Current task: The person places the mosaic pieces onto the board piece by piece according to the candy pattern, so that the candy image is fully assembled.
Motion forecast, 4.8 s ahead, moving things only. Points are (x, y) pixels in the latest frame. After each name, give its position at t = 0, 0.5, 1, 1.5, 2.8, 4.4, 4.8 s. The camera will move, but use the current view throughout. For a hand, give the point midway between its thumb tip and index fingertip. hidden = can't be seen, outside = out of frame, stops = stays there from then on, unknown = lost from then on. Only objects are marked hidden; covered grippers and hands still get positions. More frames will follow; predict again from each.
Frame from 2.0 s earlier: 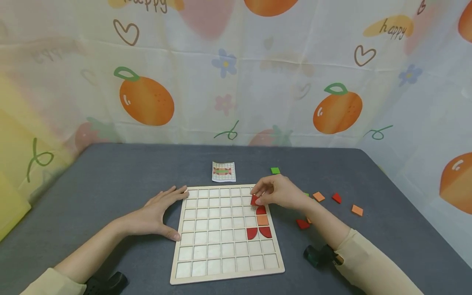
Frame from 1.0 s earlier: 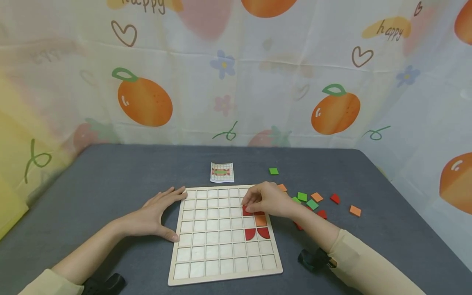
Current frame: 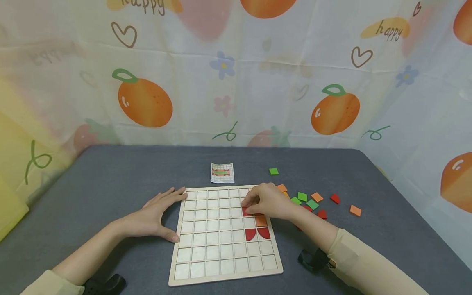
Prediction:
lime green square tile: (302, 197) (302, 197) (302, 197) (302, 197) (302, 196) (285, 189) (270, 194)
right hand: (240, 209) (244, 195) (268, 179) (287, 177) (295, 195) (278, 186) (264, 190)

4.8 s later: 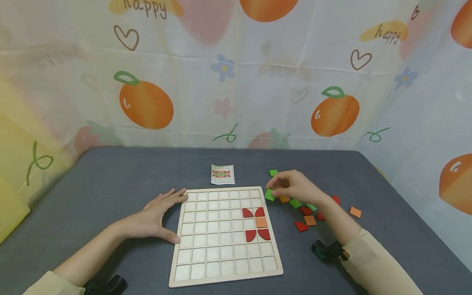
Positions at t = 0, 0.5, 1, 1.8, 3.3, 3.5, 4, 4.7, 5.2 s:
lime green square tile: (270, 195) (250, 213) (249, 222) stops
right hand: (264, 192) (246, 210) (244, 218) (244, 220) (260, 174) (263, 166) (262, 162) (267, 171) (269, 173)

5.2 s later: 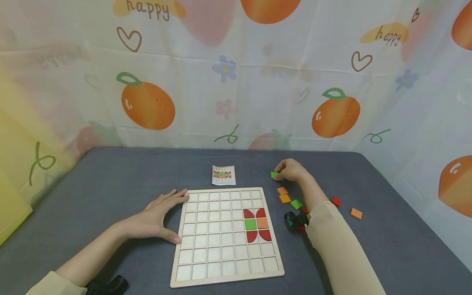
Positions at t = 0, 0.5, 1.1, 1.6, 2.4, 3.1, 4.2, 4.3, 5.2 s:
lime green square tile: (274, 175) (275, 175) (273, 173) (266, 180) (248, 200) (238, 219) (239, 225) stops
right hand: (270, 174) (271, 175) (268, 170) (260, 177) (243, 196) (233, 214) (234, 221) (234, 221) (256, 197)

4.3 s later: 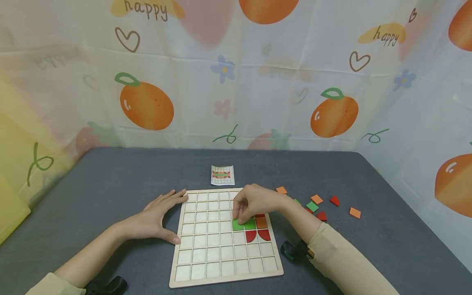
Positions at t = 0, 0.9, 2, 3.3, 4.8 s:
lime green square tile: (296, 201) (296, 201) (296, 201) (295, 202) (265, 199)
right hand: (233, 221) (255, 197) (290, 198) (288, 202) (259, 197)

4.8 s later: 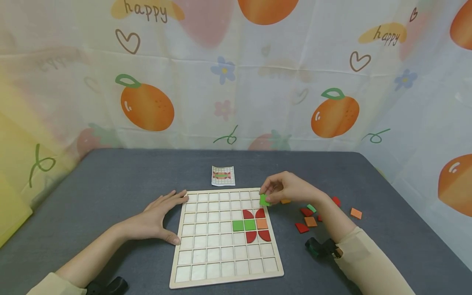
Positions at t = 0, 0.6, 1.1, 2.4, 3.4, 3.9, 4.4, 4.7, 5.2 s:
lime green square tile: (265, 200) (237, 211) (225, 217) (226, 227) stops
right hand: (259, 198) (232, 208) (219, 214) (219, 215) (262, 191) (291, 196) (304, 205) stops

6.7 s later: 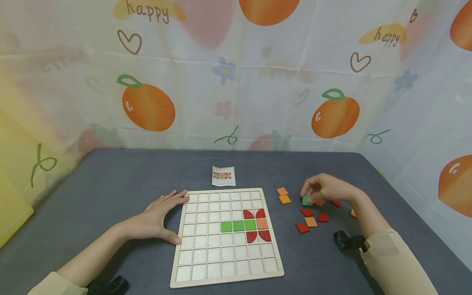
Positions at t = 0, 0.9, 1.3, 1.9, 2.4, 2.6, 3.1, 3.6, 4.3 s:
emerald green square tile: (307, 201) (281, 202) (259, 207) (229, 210) (214, 220) (215, 223) (214, 226) stops
right hand: (300, 199) (273, 199) (252, 204) (222, 206) (207, 216) (207, 219) (207, 222) (208, 224) (215, 210)

